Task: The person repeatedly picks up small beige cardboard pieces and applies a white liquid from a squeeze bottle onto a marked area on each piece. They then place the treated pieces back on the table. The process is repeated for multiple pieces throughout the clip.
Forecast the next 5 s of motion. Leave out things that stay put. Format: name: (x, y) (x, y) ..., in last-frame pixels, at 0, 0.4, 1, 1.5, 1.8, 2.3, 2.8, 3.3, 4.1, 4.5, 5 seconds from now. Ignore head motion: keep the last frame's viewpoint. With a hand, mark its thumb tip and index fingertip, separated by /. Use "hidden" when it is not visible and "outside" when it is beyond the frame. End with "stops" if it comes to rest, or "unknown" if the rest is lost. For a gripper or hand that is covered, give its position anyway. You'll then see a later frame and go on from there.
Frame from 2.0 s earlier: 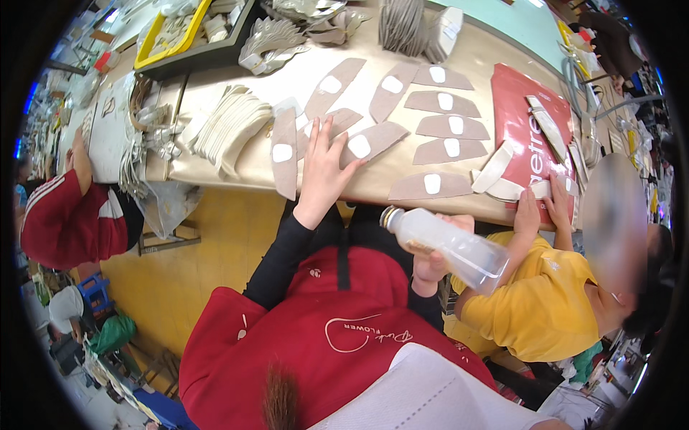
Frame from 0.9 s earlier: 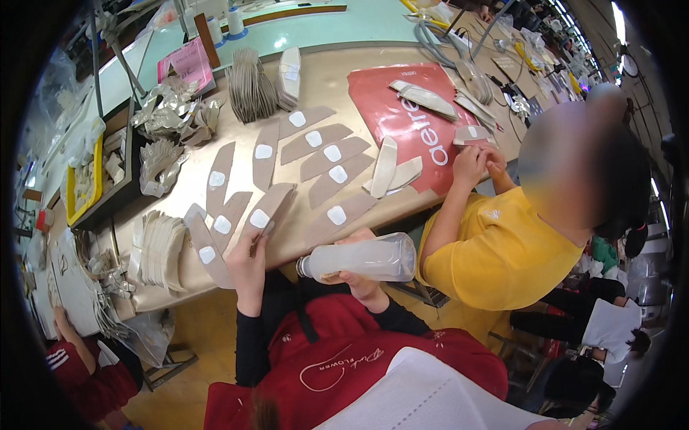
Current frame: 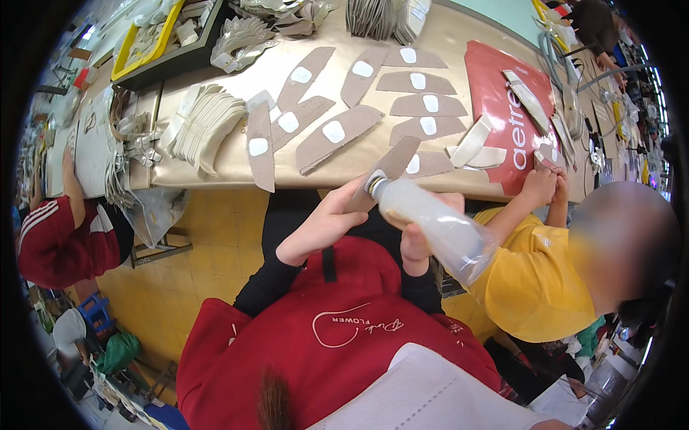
translucent squeeze bottle: (434, 226) (424, 231) (437, 220) (492, 215) (480, 220) (460, 219) (448, 217) (442, 217) (421, 224) (426, 212) (496, 203)
beige cardboard piece with white patch: (384, 174) (384, 173) (379, 179) (283, 99) (262, 61) stops
beige cardboard piece with white patch: (336, 134) (336, 134) (336, 134) (336, 134) (336, 134) (336, 134) (341, 130) (368, 173) (373, 178) (371, 181) (297, 161)
left hand: (367, 216)/(378, 171) (365, 220)/(380, 176) (360, 223)/(374, 182) (285, 117)/(289, 85) (253, 67)/(243, 57) (337, 141)/(329, 117) (334, 145)/(324, 128) (366, 187)/(370, 158) (358, 216)/(373, 171) (357, 220)/(375, 175) (309, 188)/(307, 145)
right hand: (403, 228)/(422, 195) (389, 220)/(415, 198) (397, 208)/(420, 190) (502, 216)/(503, 198) (487, 220)/(493, 205) (463, 220)/(467, 200) (444, 221)/(446, 198) (419, 220)/(443, 186) (391, 210)/(414, 192) (389, 199)/(411, 180) (507, 207)/(512, 192)

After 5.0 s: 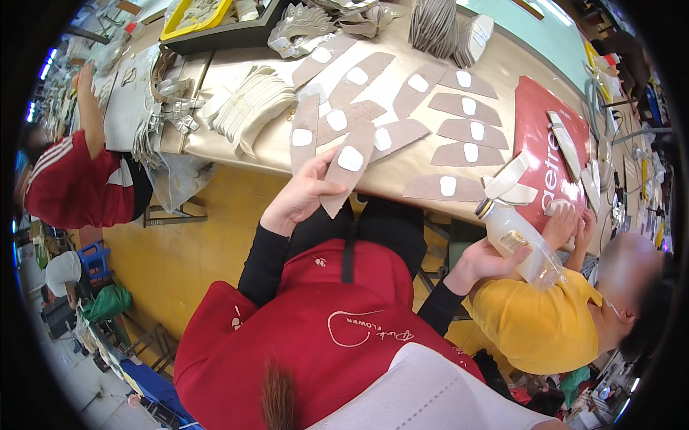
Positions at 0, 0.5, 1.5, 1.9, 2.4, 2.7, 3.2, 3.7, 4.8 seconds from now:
translucent squeeze bottle: (519, 241) (497, 241) (466, 236) (476, 228) (499, 255) (464, 245) (467, 249) (478, 238) (463, 237)
stack of beige cardboard pieces: (392, 140) (392, 140) (418, 151) (404, 134) (436, 196) (425, 190) (424, 198) (421, 200) (403, 189)
beige cardboard piece with white patch: (349, 163) (354, 145) (463, 202) stops
left hand: (348, 190)/(353, 147) (337, 159)/(343, 127) (366, 154)/(359, 137) (357, 141)/(357, 107) (414, 206)/(421, 167) (410, 222)/(417, 165) (406, 221)/(414, 174) (400, 221)/(411, 176) (391, 214)/(394, 165)
right hand: (530, 246)/(536, 233) (504, 244)/(512, 226) (449, 232)/(466, 221) (455, 221)/(481, 206) (486, 253)/(500, 227) (439, 239)/(472, 216) (445, 239)/(465, 216) (447, 226)/(477, 206) (423, 220)/(453, 201)

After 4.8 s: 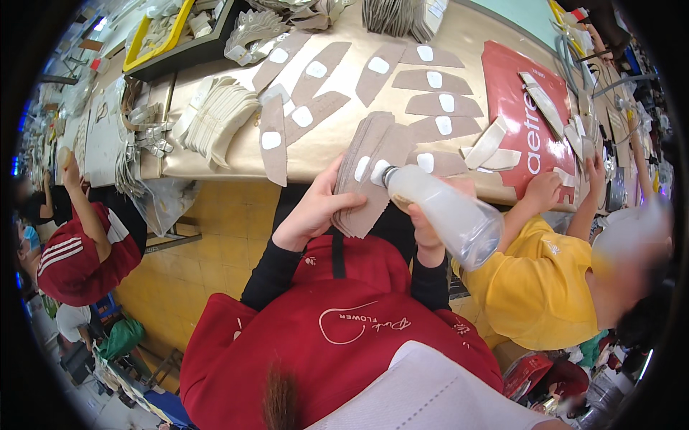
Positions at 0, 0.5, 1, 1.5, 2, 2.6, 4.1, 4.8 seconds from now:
translucent squeeze bottle: (445, 212) (456, 183) (465, 171) (385, 167) (420, 155) (434, 185) (434, 209) (426, 205)
stack of beige cardboard pieces: (362, 172) (360, 177) (326, 157) (299, 144) (290, 146) (352, 161) (342, 166) (352, 172)
beige cardboard piece with white patch: (381, 175) (379, 184) (354, 160) (335, 151) (358, 160) hidden hidden hidden
beige cardboard piece with white patch: hidden hidden hidden (316, 144) (305, 143) (377, 161) (368, 170) (382, 168)
left hand: (368, 201)/(365, 150) (364, 207)/(363, 155) (338, 181)/(330, 135) (312, 166)/(292, 127) (296, 170)/(282, 129) (352, 196)/(343, 142) (351, 199)/(341, 141) (355, 204)/(347, 151)
right hand: (400, 202)/(428, 177) (420, 181)/(452, 156) (478, 164)/(462, 147) (397, 151)/(365, 150) (429, 148)/(408, 135) (404, 180)/(432, 148) (391, 207)/(412, 165) (385, 201)/(411, 164)

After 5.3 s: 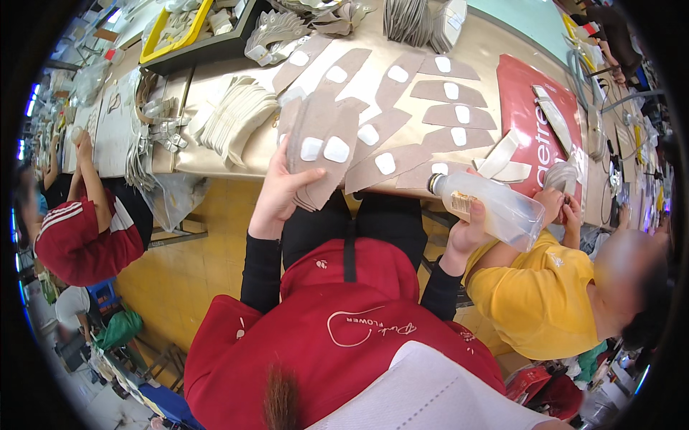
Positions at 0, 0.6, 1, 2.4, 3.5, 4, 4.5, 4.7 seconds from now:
translucent squeeze bottle: (488, 207) (437, 193) (482, 114) (455, 204) (464, 199) (465, 198) (479, 199) (511, 189)
stack of beige cardboard pieces: (314, 149) (339, 158) (294, 144) (381, 172) (378, 180) (380, 178) (378, 181) (366, 174)
beige cardboard piece with white patch: (336, 152) (373, 175) (438, 90) (459, 99) stops
beige cardboard piece with white patch: hidden (338, 162) (294, 143) (390, 175) (387, 185) (389, 182) (390, 180) (374, 173)
left hand: (327, 172)/(309, 128) (346, 180)/(335, 137) (289, 154)/(291, 123) (373, 210)/(372, 156) (364, 214)/(378, 164) (366, 210)/(378, 163) (375, 210)/(380, 163) (355, 187)/(373, 152)
right hand: (474, 199)/(490, 177) (464, 182)/(411, 162) (504, 110)/(479, 94) (424, 211)/(450, 168) (438, 207)/(454, 162) (432, 205)/(455, 164) (461, 201)/(481, 166) (530, 199)/(510, 160)

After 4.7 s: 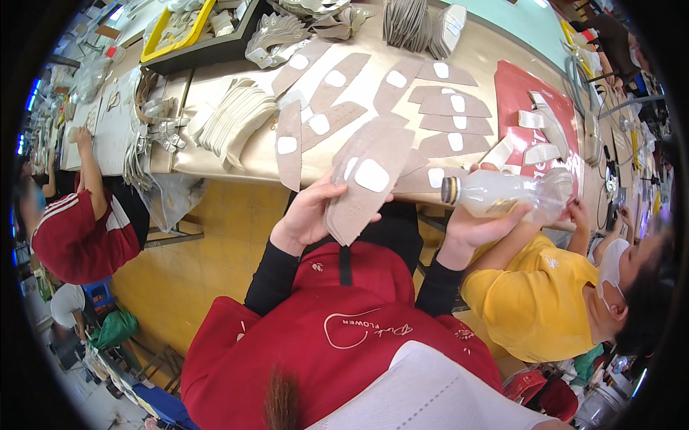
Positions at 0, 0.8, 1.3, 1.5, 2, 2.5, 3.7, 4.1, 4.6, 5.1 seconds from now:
translucent squeeze bottle: (506, 195) (412, 197) (445, 197) (477, 194) (470, 198) (490, 213) (459, 224) (457, 225) (456, 229) (462, 204)
stack of beige cardboard pieces: (363, 178) (356, 162) (340, 151) (336, 151) (353, 160) (379, 177) (379, 182) (378, 182) (381, 186) (374, 186)
beige cardboard piece with white patch: (371, 177) (398, 171) (432, 154) (462, 156) (454, 166) stops
beige cardboard piece with white patch: hidden (363, 167) (344, 150) (339, 149) (361, 160) (392, 178) (394, 184) (394, 185) (396, 188) (389, 192)
left hand: (352, 191)/(370, 157) (351, 184)/(350, 150) (337, 164)/(340, 138) (325, 159)/(337, 135) (343, 169)/(341, 144) (372, 206)/(367, 160) (371, 214)/(371, 165) (372, 216)/(374, 166) (371, 219)/(374, 170) (363, 216)/(366, 168)
right hand: (524, 204)/(506, 166) (431, 184)/(392, 163) (469, 184)/(442, 163) (498, 189)/(469, 169) (485, 192)/(471, 177) (502, 224)/(488, 183) (425, 228)/(455, 189) (413, 229)/(448, 194) (426, 235)/(447, 192) (437, 205)/(460, 174)

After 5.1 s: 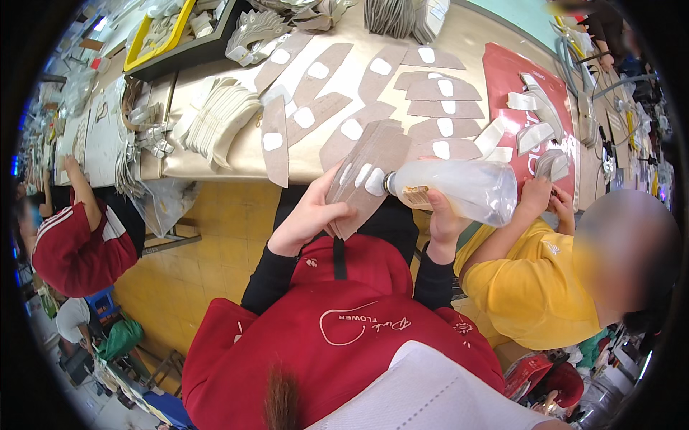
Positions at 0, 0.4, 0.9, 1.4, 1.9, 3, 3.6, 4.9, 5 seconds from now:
translucent squeeze bottle: (454, 190) (454, 175) (461, 145) (483, 118) (458, 184) (433, 227) (450, 213) (423, 172) (431, 171)
stack of beige cardboard pieces: (362, 176) (336, 155) (308, 139) (314, 142) (372, 158) (368, 167) (371, 167) (347, 154) (343, 154)
beige cardboard piece with white patch: (377, 182) (355, 156) (412, 104) (435, 60) stops
left hand: (353, 208)/(354, 159) (340, 185)/(330, 141) (317, 158)/(306, 128) (315, 161)/(312, 129) (372, 193)/(362, 144) (369, 204)/(354, 151) (368, 203)/(356, 148) (343, 184)/(325, 136) (340, 184)/(323, 134)
right hand: (428, 193)/(451, 159) (486, 165)/(445, 148) (492, 134)/(446, 109) (510, 121)/(470, 95) (437, 194)/(451, 157) (399, 221)/(416, 189) (414, 209)/(435, 178) (457, 152)/(399, 143) (462, 156)/(408, 142)

